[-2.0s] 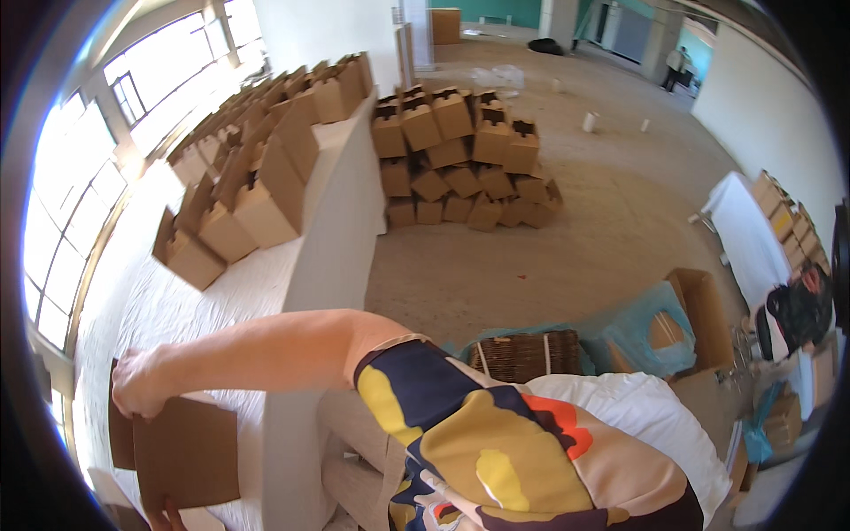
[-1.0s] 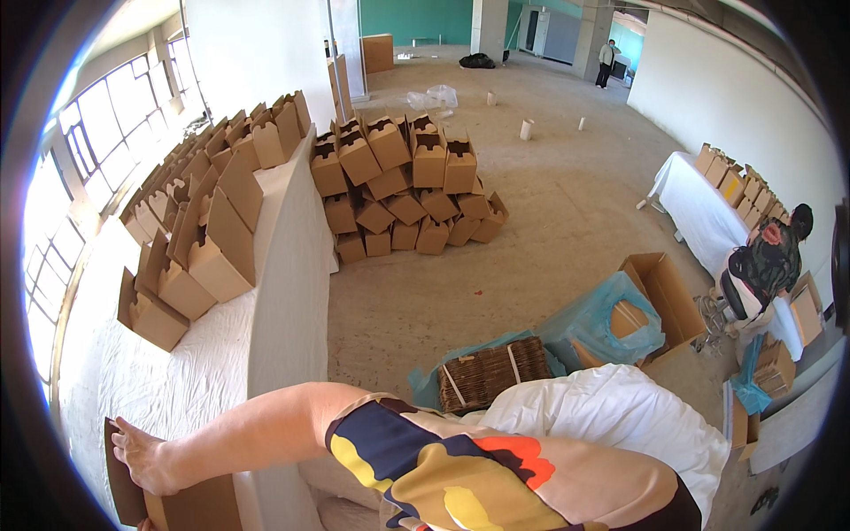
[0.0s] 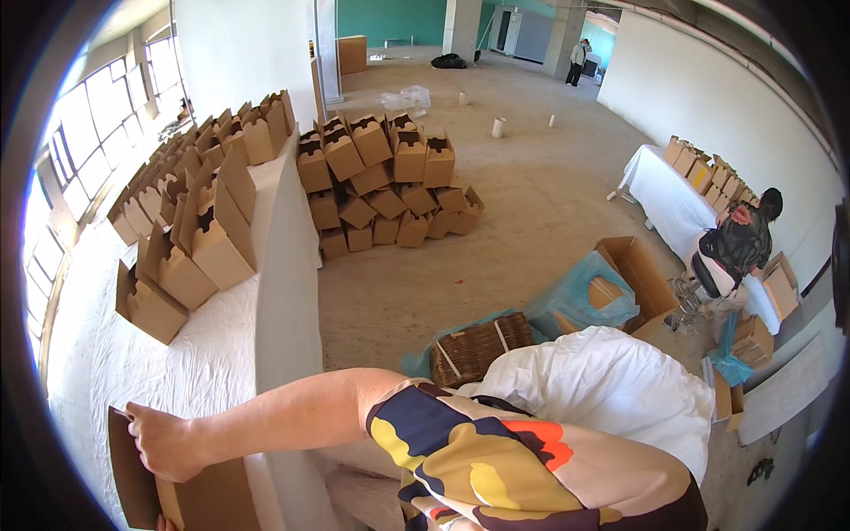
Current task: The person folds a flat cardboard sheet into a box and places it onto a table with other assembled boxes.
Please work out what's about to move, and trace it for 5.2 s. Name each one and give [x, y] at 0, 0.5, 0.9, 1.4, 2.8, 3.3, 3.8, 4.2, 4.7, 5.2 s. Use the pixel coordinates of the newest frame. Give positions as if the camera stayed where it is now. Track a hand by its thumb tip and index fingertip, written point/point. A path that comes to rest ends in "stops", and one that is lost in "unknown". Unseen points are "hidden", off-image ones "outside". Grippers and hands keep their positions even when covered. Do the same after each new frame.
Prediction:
left hand: [179, 528]/[166, 519] [176, 521]/[161, 513] [172, 500]/[156, 490] [173, 529]/[147, 499] [173, 495]/[173, 502] [171, 490]/[157, 486] [174, 496]/[177, 492] [180, 512]/[144, 512] [171, 519]/[145, 493] [167, 521]/[141, 499]
right hand: [165, 468]/[163, 452] [166, 473]/[159, 456] [146, 466]/[138, 455] [159, 493]/[132, 455] [143, 455]/[133, 448] [146, 442]/[132, 439] [149, 453]/[133, 442] [169, 465]/[127, 439] [170, 479]/[131, 433] [172, 484]/[130, 437]

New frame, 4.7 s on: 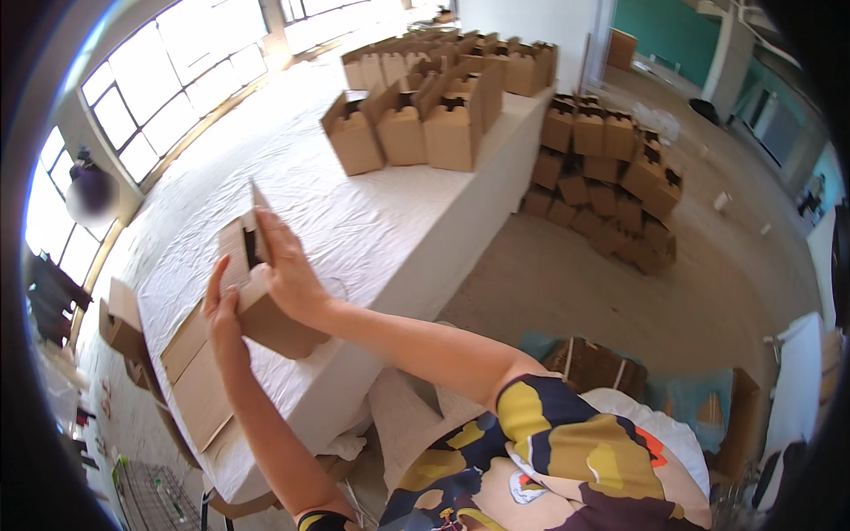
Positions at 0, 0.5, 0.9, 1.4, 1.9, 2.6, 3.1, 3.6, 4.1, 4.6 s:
brown cardboard box: [270, 292] [265, 293] [265, 291] [261, 289] [275, 259] [274, 300] [272, 303] stops
left hand: [230, 289]/[227, 257] [223, 289]/[218, 257] [230, 279]/[234, 272] [265, 264]/[240, 242] [202, 283]/[199, 251] [189, 318]/[179, 291] [190, 310]/[178, 286] [198, 313]/[197, 293] [204, 318]/[210, 302] [199, 318]/[199, 294]
right hand: [265, 263]/[265, 207] [263, 268]/[260, 209] [262, 270]/[259, 210] [252, 285]/[258, 229] [248, 319]/[241, 249] [267, 267]/[269, 235] [256, 253]/[259, 221] [260, 257]/[260, 234] [271, 259]/[269, 247] [267, 256]/[266, 246]

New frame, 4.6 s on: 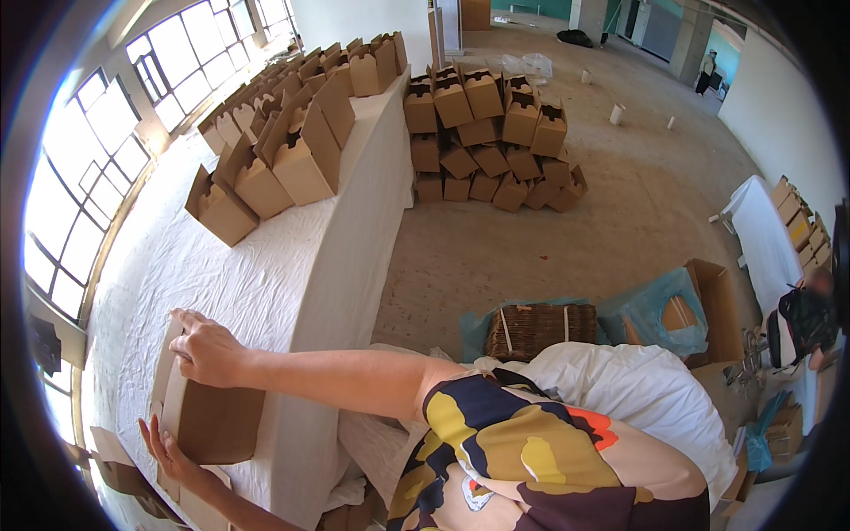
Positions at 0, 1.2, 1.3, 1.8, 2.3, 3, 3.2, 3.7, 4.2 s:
brown cardboard box: [206, 401] [195, 406] [196, 400] [204, 393] [192, 406] [195, 413] stops
left hand: [160, 437]/[151, 415] [140, 432]/[130, 414] [138, 423]/[124, 404] [162, 386]/[163, 384] [150, 390]/[155, 398] [162, 397]/[161, 399] [164, 396]/[163, 405] [158, 394]/[159, 406] [172, 395]/[160, 379]
right hand: [183, 360]/[180, 351] [181, 409]/[173, 367] [182, 407]/[174, 366] [183, 372]/[188, 366] [187, 368]/[184, 360] [183, 399]/[170, 398] [175, 391]/[173, 392] [164, 377]/[174, 377] [163, 378]/[158, 372]

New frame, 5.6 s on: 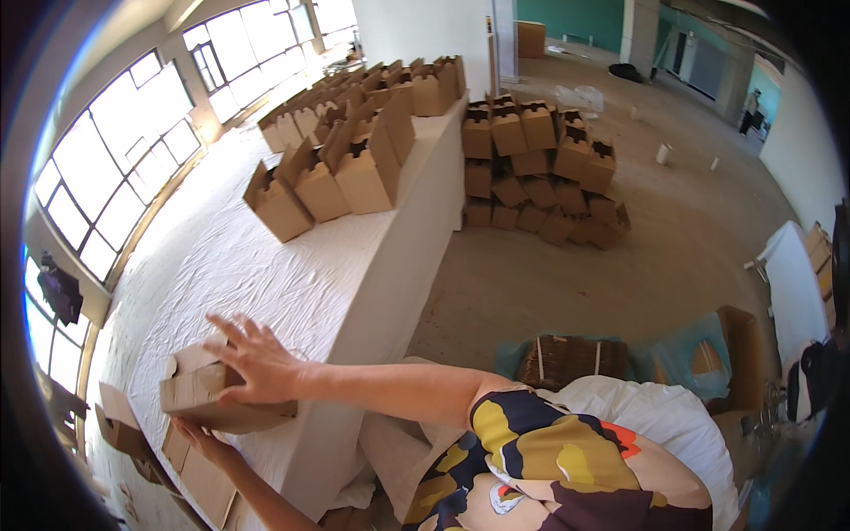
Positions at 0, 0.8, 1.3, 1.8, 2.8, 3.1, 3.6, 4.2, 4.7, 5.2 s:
brown cardboard box: [219, 392] [254, 294] [256, 296] [250, 331] [257, 314] [241, 328] [225, 343] [192, 267] [245, 218] [244, 221]
left hand: [180, 424]/[173, 412] [232, 365]/[225, 353] [225, 354]/[227, 340] [222, 364]/[203, 346] [240, 358]/[233, 344] [234, 363]/[219, 356] [241, 373]/[235, 365] [211, 377]/[216, 366] [221, 369]/[221, 363] [242, 358]/[232, 353]
right hand: [227, 400]/[206, 339] [275, 312]/[265, 251] [280, 289]/[280, 242] [302, 289]/[301, 317] [312, 332]/[295, 271] [289, 366]/[267, 291] [259, 346]/[226, 300] [207, 286]/[203, 275] [244, 204]/[241, 199] [295, 336]/[280, 330]

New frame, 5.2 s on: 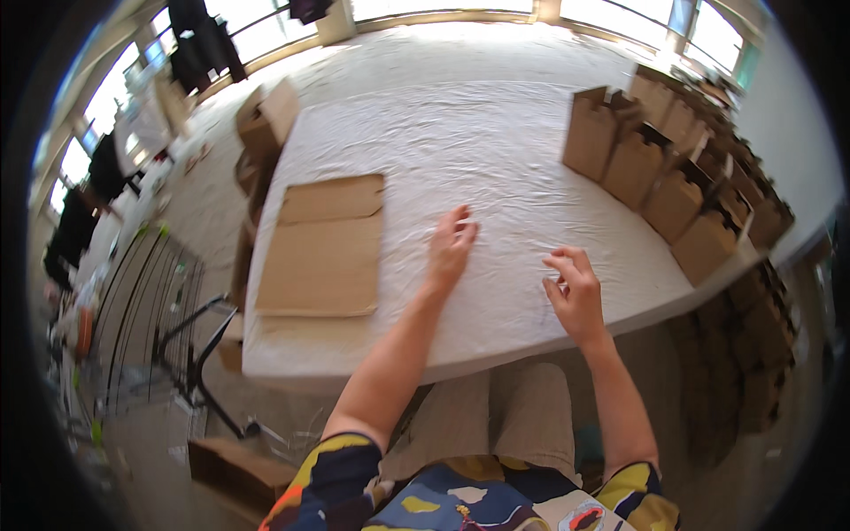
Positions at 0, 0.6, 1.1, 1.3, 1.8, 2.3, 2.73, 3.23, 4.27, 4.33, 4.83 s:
brown foldable cardboard box blank: [324, 247] [324, 247] [330, 239] [324, 245] [317, 234] [324, 242] [326, 241] [334, 245] [328, 222] [326, 218] [496, 278]
left hand: [471, 223]/[463, 206] [322, 233]/[296, 209] [302, 249]/[285, 212] [287, 254]/[277, 226] [283, 243]/[271, 215] [287, 255]/[270, 244] [288, 251]/[267, 248] [283, 252]/[271, 250] [264, 189]/[260, 190] [266, 176]/[260, 177] [453, 129]/[463, 108]
right hand: [548, 278]/[546, 259] [497, 288]/[496, 281] [497, 288]/[496, 286] [486, 288]/[485, 289] [483, 283]/[483, 285] [486, 286]/[486, 286] [487, 285]/[486, 284] [489, 286]/[488, 284] [486, 283]/[486, 283] [485, 285]/[484, 284] [505, 221]/[510, 183]

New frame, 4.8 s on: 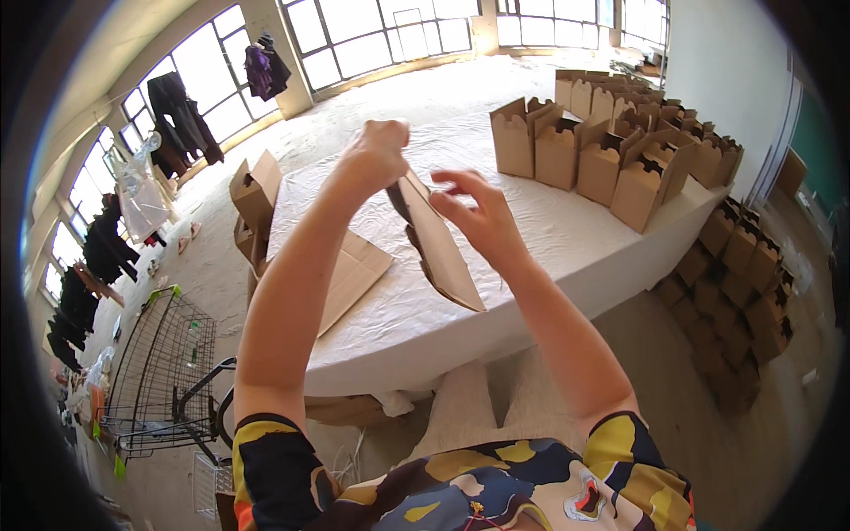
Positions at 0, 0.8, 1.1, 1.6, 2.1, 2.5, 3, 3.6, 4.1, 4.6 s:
brown foldable cardboard box blank: [436, 239] [500, 235] [475, 225] [444, 231] [436, 245] [434, 243] [436, 215] [437, 211] [437, 218] [441, 212]
left hand: [394, 157]/[400, 142] [471, 244]/[467, 218] [448, 265]/[426, 244] [418, 252]/[432, 233] [451, 232]/[461, 225] [446, 229]/[456, 218] [478, 252]/[464, 240] [408, 246]/[413, 235] [394, 215]/[397, 214] [408, 199]/[409, 189]
right hand: [431, 200]/[435, 180] [519, 173]/[534, 176] [512, 159]/[525, 163] [480, 163]/[479, 164] [455, 164]/[459, 162] [456, 164]/[461, 162] [458, 159]/[453, 140] [482, 162]/[494, 147] [497, 174]/[490, 144] [489, 171]/[488, 146]

